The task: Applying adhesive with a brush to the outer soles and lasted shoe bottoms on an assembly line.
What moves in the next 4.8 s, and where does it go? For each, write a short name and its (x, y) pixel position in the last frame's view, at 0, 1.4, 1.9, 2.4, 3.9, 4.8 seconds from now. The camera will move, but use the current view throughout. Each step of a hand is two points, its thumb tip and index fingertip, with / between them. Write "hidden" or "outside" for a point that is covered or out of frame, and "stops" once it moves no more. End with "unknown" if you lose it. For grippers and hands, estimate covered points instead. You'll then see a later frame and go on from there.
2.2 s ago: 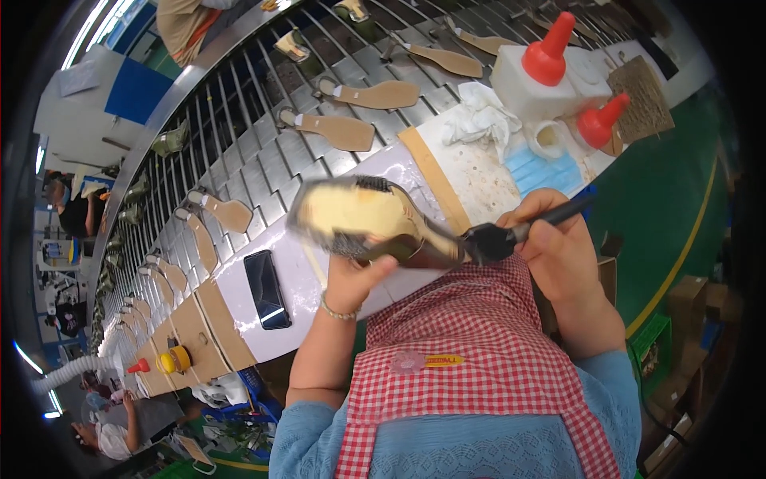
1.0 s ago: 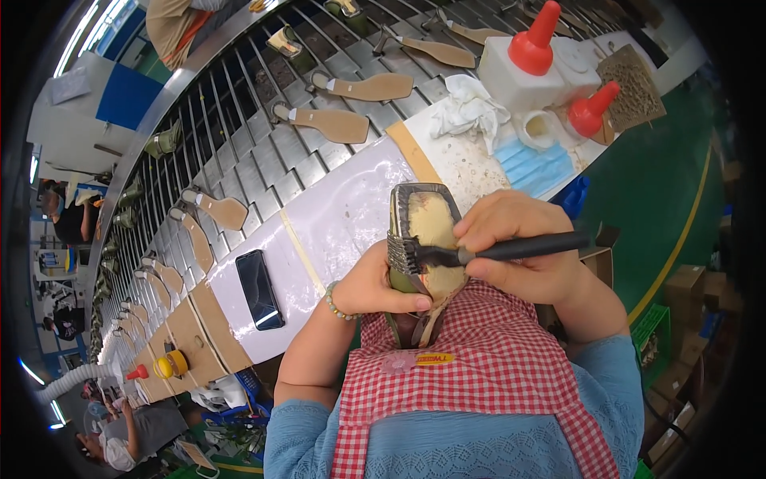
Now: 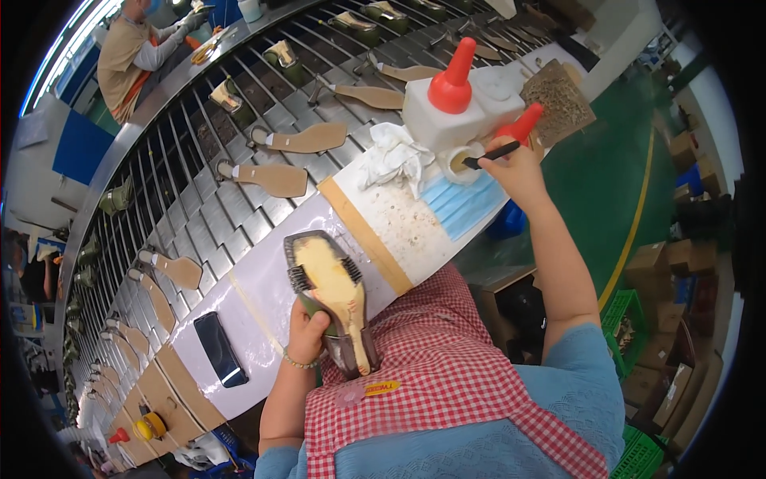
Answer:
black glue brush: (492, 154) (507, 156) (418, 327) (425, 350) (384, 295) (390, 291)
green lasted shoe: (333, 299) (333, 291) (348, 302) (351, 309) (316, 351) (280, 335)
left hand: (323, 314)/(334, 287) (304, 282)/(332, 264) (332, 292)/(345, 271) (338, 301)/(346, 280) (350, 359)/(295, 327) (301, 352)/(285, 327)
right hand: (484, 162)/(490, 152) (529, 156)/(514, 152) (408, 346)/(403, 332) (406, 364)/(408, 351) (362, 305)/(364, 294) (371, 303)/(371, 286)

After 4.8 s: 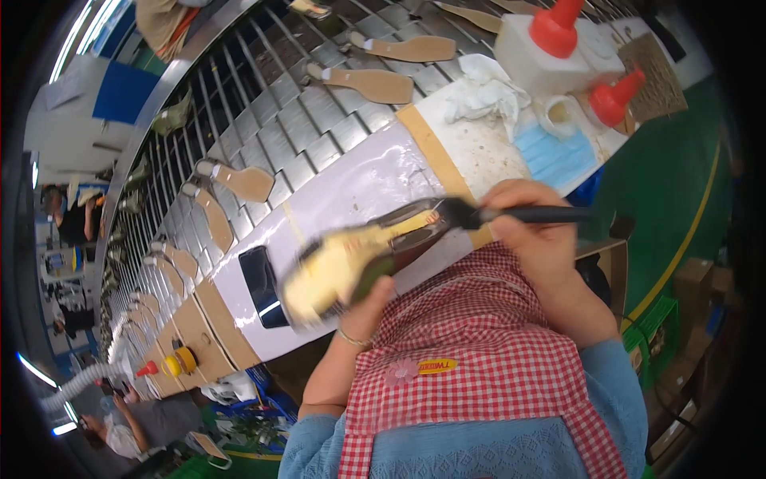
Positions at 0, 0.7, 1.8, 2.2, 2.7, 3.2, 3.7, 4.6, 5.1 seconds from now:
black glue brush: (515, 214) (470, 234) (516, 175) (480, 125) (450, 106) (430, 100) (456, 119) (568, 128) (576, 130)
green lasted shoe: (361, 257) (365, 251) (257, 155) (222, 60) (261, 50) stops
green lasted shoe: (172, 116) (172, 116) (172, 116) (172, 116) (172, 116) (170, 124) (175, 105) (296, 246) (278, 220)
left hand: (387, 278)/(371, 248) (371, 266)/(368, 226) (225, 155)/(238, 136) (220, 67)/(213, 55) (222, 70)/(234, 73) (174, 120)/(183, 117) (159, 140)/(160, 140) (307, 247)/(278, 211) (305, 243)/(295, 200)
right hand: (491, 224)/(495, 205) (436, 294)/(440, 222) (508, 185)/(497, 154) (473, 122)/(464, 117) (440, 110)/(441, 105) (417, 103)/(428, 94) (439, 129)/(446, 112) (564, 138)/(569, 125) (568, 138)/(571, 129)

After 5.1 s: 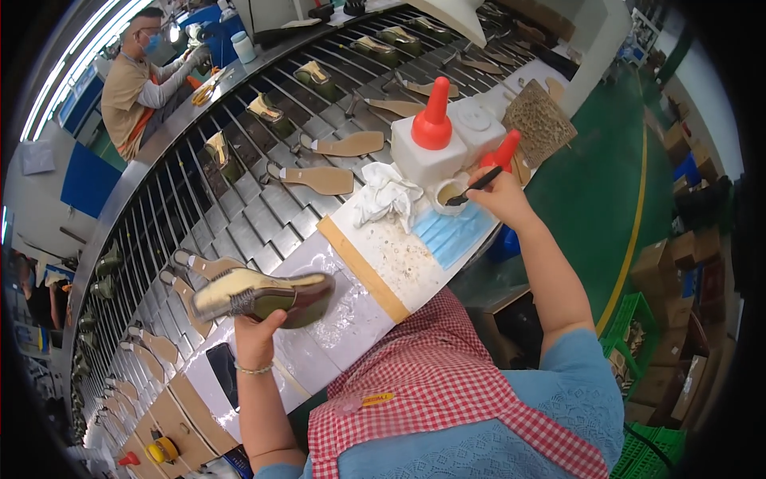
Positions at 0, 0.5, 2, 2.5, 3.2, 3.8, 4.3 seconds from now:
black glue brush: (476, 184) (471, 192) (417, 303) (388, 334) (394, 352) (462, 202) (462, 205)
green lasted shoe: (263, 297) (317, 330) (293, 321) (339, 346) (344, 352) (321, 352) (313, 351)
left hand: (284, 315)/(268, 285) (336, 322)/(301, 297) (321, 336)/(311, 295) (322, 385)/(355, 323) (327, 388)/(361, 330) (305, 376)/(329, 337) (294, 373)/(318, 332)
right hand: (471, 193)/(473, 185) (488, 186)/(479, 194) (422, 311)/(413, 291) (374, 341)/(373, 325) (378, 361)/(377, 347) (457, 209)/(463, 197) (454, 213)/(458, 204)

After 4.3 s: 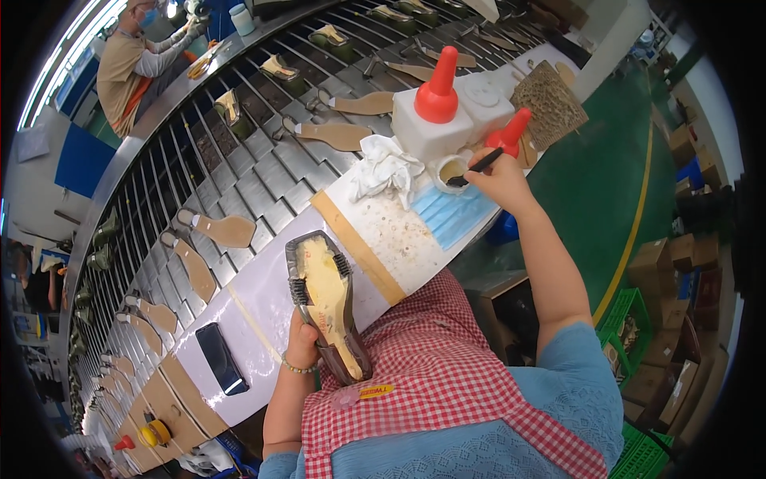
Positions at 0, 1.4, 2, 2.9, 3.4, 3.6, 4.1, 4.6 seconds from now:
black glue brush: (478, 166) (406, 331) (410, 344) (400, 291) (379, 304) (374, 320) (376, 319) (380, 298)
green lasted shoe: (327, 305) (355, 311) (357, 317) (307, 348) (307, 352) (307, 353) (307, 356) (286, 349)
left hand: (306, 330)/(329, 289) (324, 312)/(359, 289) (327, 317)/(362, 295) (346, 360)/(286, 325) (348, 368)/(287, 333) (346, 368)/(288, 335) (350, 374)/(290, 333) (320, 366)/(269, 326)
right hand: (470, 174)/(474, 166) (392, 350)/(389, 335) (395, 367)/(392, 351) (388, 299)/(386, 282) (362, 313)/(363, 304) (359, 325)/(361, 316) (362, 325)/(364, 317) (369, 309)/(366, 297)

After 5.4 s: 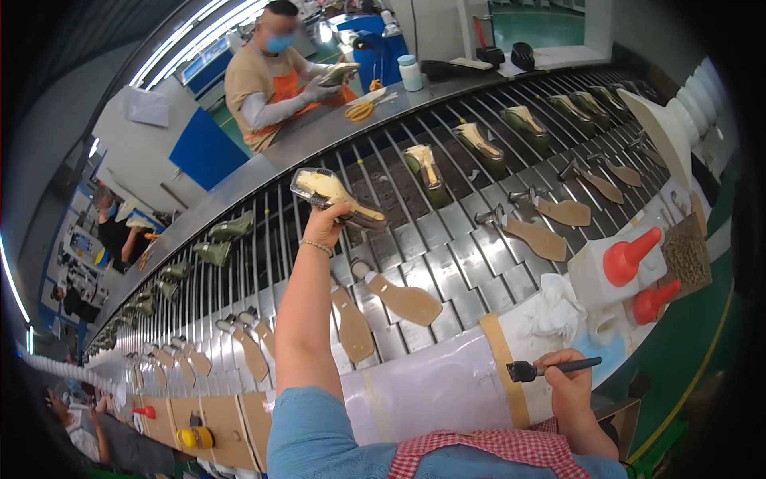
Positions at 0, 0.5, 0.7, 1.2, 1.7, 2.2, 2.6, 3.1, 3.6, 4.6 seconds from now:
black glue brush: (553, 368) (534, 353) (532, 356) (536, 367) (621, 332) (612, 326) (622, 330) (609, 325) (537, 467) (548, 458)
green lasted shoe: (336, 199) (364, 200) stops
green lasted shoe: (339, 74) (339, 74) (275, 243) (280, 254) (329, 392) (396, 439) (410, 411) (452, 471) (475, 470) (424, 442)
left hand: (346, 204)/(338, 189) (311, 215)/(303, 207) (284, 249)/(257, 235) (288, 265)/(278, 255) (273, 335)/(287, 331) (391, 403)/(386, 386) (406, 396)/(395, 372) (470, 454)/(439, 408) (487, 455)/(458, 427) (436, 455)/(425, 409)
right hand: (546, 373)/(549, 362) (528, 357)/(531, 348) (524, 360)/(530, 349) (534, 368)/(538, 359) (612, 338)/(622, 328) (605, 335)/(611, 325) (618, 332)/(621, 326) (628, 324)/(619, 329) (529, 473)/(535, 457) (549, 465)/(550, 449)

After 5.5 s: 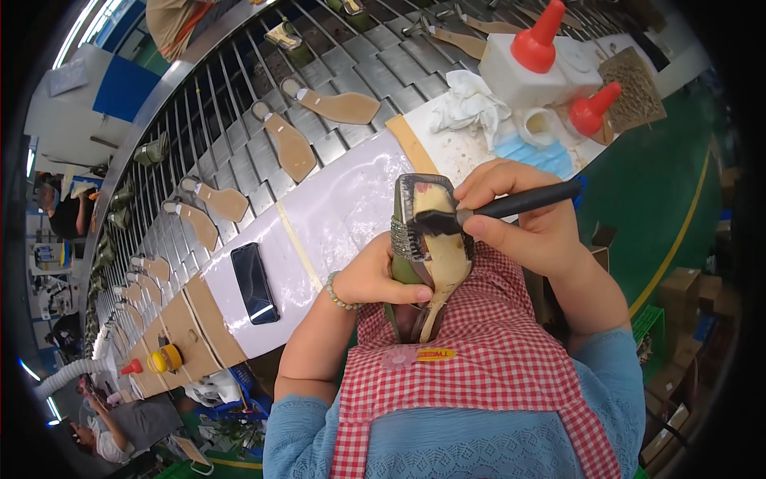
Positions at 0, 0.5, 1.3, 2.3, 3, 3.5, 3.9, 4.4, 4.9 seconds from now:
black glue brush: (498, 208) (497, 230) (555, 131) (574, 160) (480, 303) (474, 313) (500, 240) (443, 240) (429, 265)
green lasted shoe: (429, 254) (425, 256) (362, 251) (388, 237) (397, 260) (395, 263) (323, 247) (359, 292) (356, 297)
left hand: (429, 293)/(442, 244) (426, 296)/(441, 248) (337, 257)/(360, 226) (346, 210)/(388, 201) (385, 245)/(398, 224) (384, 248)/(398, 227) (339, 267)/(324, 230) (388, 305)/(350, 267) (394, 312)/(344, 276)
right hand: (472, 232)/(475, 212) (472, 252)/(479, 233) (546, 139)/(552, 129) (603, 157)/(586, 151) (453, 318)/(459, 300) (450, 325)/(454, 310) (496, 251)/(495, 227) (423, 250)/(424, 236) (407, 272)/(411, 261)

